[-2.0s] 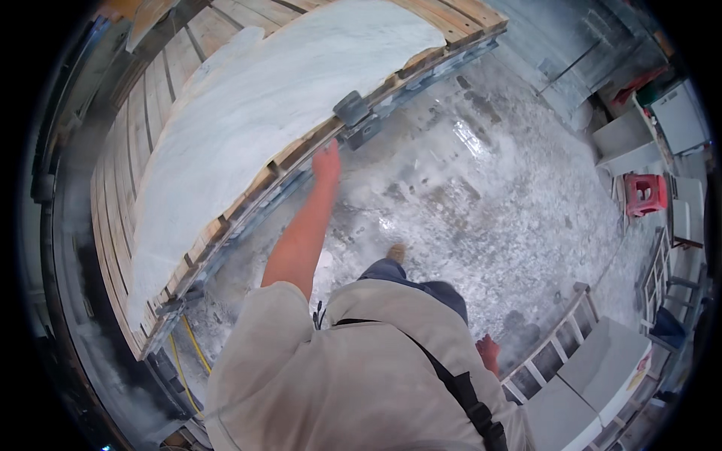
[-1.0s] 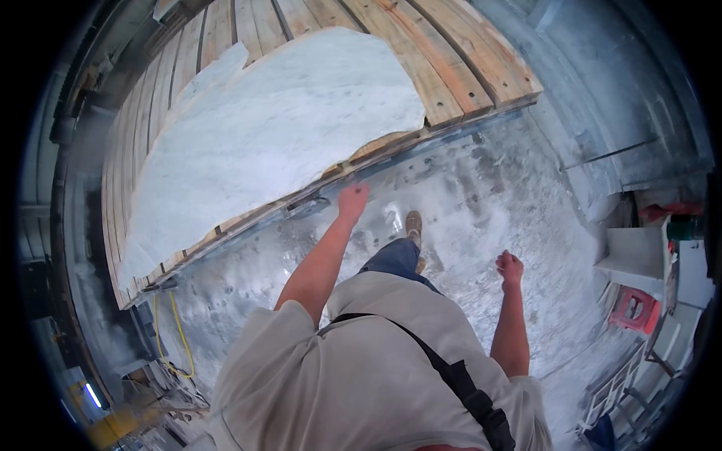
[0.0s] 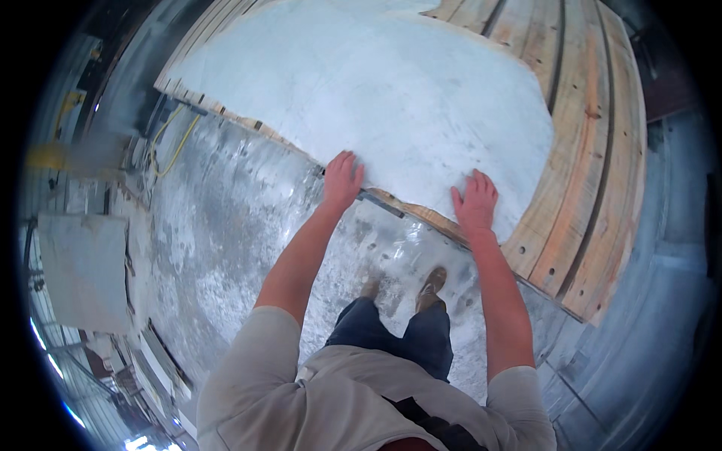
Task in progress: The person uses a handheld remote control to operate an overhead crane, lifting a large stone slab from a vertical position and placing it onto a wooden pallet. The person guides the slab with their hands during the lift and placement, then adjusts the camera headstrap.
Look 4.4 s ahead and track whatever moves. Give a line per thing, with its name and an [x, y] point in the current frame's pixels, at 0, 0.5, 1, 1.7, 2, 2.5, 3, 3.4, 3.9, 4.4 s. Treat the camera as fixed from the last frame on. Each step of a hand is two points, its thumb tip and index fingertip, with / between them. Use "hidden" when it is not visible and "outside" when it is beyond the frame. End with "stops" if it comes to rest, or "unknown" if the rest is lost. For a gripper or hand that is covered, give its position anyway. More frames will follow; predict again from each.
large white stone slab: [378, 96] [372, 90] [361, 89] [362, 85] [363, 80] [411, 88] stops
left hand: [362, 168]/[356, 157] [385, 155]/[380, 147] [384, 158]/[382, 144] [394, 150]/[394, 138] [393, 147]/[394, 137] [387, 143]/[389, 129] [388, 250]/[396, 236] [457, 334]/[466, 325] [484, 353]/[491, 345] [542, 391]/[543, 384]
right hand: [458, 190]/[471, 178] [458, 192]/[477, 180] [456, 193]/[473, 181] [475, 182]/[487, 169] [466, 184]/[478, 171] outside unknown

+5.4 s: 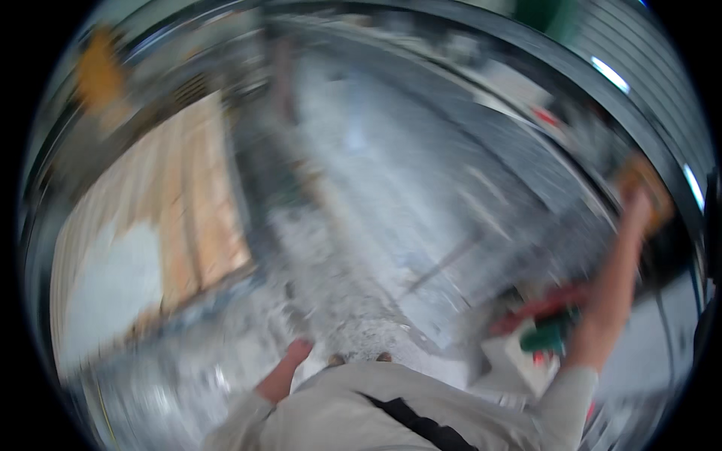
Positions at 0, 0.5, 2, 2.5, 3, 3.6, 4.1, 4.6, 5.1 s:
dark metal stop bracket: hidden hidden [115, 424] [115, 424] [115, 424] [115, 424] outside outside outside
left hand: [312, 344]/[308, 349] [327, 350]/[324, 351] outside outside outside outside outside outside unknown
right hand: [643, 180]/[632, 179] [615, 177]/[601, 176] outside [307, 431]/[315, 424] outside outside outside outside outside

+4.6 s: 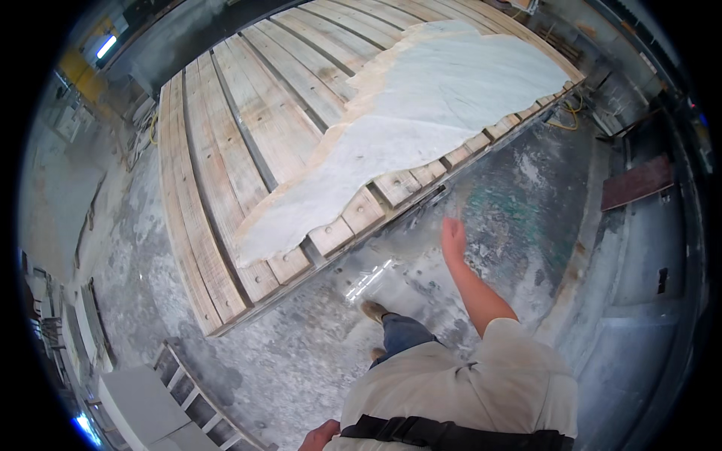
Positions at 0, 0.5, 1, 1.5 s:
left hand: [344, 433]/[341, 426] outside outside unknown
right hand: [446, 221]/[450, 222] [411, 336]/[421, 331] outside unknown

